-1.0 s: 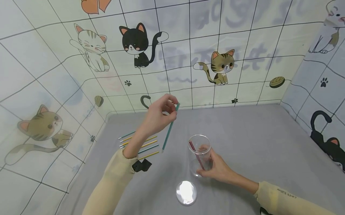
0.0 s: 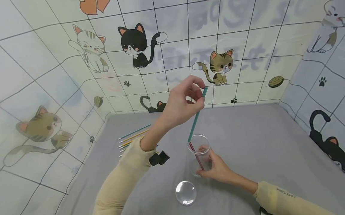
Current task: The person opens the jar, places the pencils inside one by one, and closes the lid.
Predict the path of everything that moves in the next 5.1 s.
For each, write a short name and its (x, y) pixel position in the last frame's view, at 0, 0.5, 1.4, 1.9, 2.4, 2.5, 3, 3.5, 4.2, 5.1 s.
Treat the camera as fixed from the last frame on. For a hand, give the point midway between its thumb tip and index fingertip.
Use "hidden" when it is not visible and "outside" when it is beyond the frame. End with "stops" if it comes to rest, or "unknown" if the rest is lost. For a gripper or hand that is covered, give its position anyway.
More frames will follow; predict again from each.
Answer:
teal pencil: (197, 116) (203, 125) (195, 138) (194, 144) (198, 148) (198, 148) (204, 153) stops
left hand: (204, 95) (212, 104) (198, 117) (195, 122) (195, 125) (195, 125) (194, 120) (179, 123) (166, 133) (159, 138)

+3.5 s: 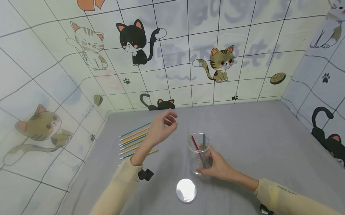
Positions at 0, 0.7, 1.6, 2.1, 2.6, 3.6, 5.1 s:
left hand: (179, 121) (166, 131) (159, 136) (155, 139) (154, 142) (155, 148) (158, 151)

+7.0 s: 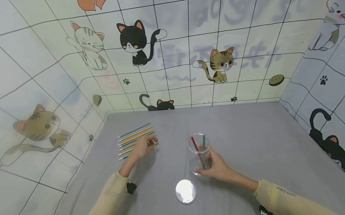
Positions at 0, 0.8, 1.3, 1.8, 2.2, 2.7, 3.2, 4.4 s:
yellow pencil: (140, 156) (146, 152) (151, 147) (157, 142) (166, 136) (176, 128) (192, 121) (195, 126)
left hand: (157, 145) (162, 137) (166, 131) (172, 125) (181, 117) (191, 109) (206, 99) (202, 104)

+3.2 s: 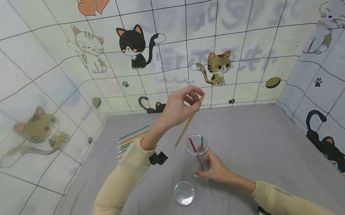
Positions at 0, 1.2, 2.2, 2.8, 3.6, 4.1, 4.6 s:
yellow pencil: (189, 122) (193, 128) (195, 144) (199, 154) stops
left hand: (203, 100) (199, 106) (196, 120) (187, 120) (177, 130) (170, 132) (164, 134)

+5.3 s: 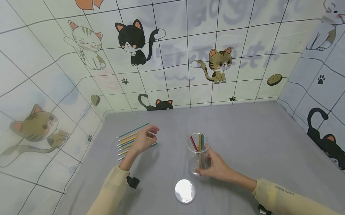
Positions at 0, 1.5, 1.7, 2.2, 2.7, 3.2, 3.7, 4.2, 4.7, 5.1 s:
teal pencil: (137, 152) (137, 152) (137, 152) (137, 152) (137, 152) (137, 152) (138, 152) (140, 151) (149, 144) (159, 140)
left hand: (160, 135) (155, 140) (155, 141) (155, 142) (156, 143) (156, 145) (156, 146) (158, 140) (167, 132) (174, 124)

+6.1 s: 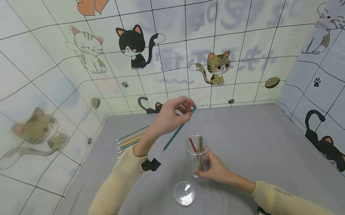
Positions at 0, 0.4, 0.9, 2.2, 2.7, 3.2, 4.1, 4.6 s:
teal pencil: (179, 129) (189, 123) (201, 119) (196, 140) (196, 145) (197, 155) stops
left hand: (194, 111) (203, 103) (215, 98) (201, 122) (199, 124) (194, 120) (177, 125) (165, 131)

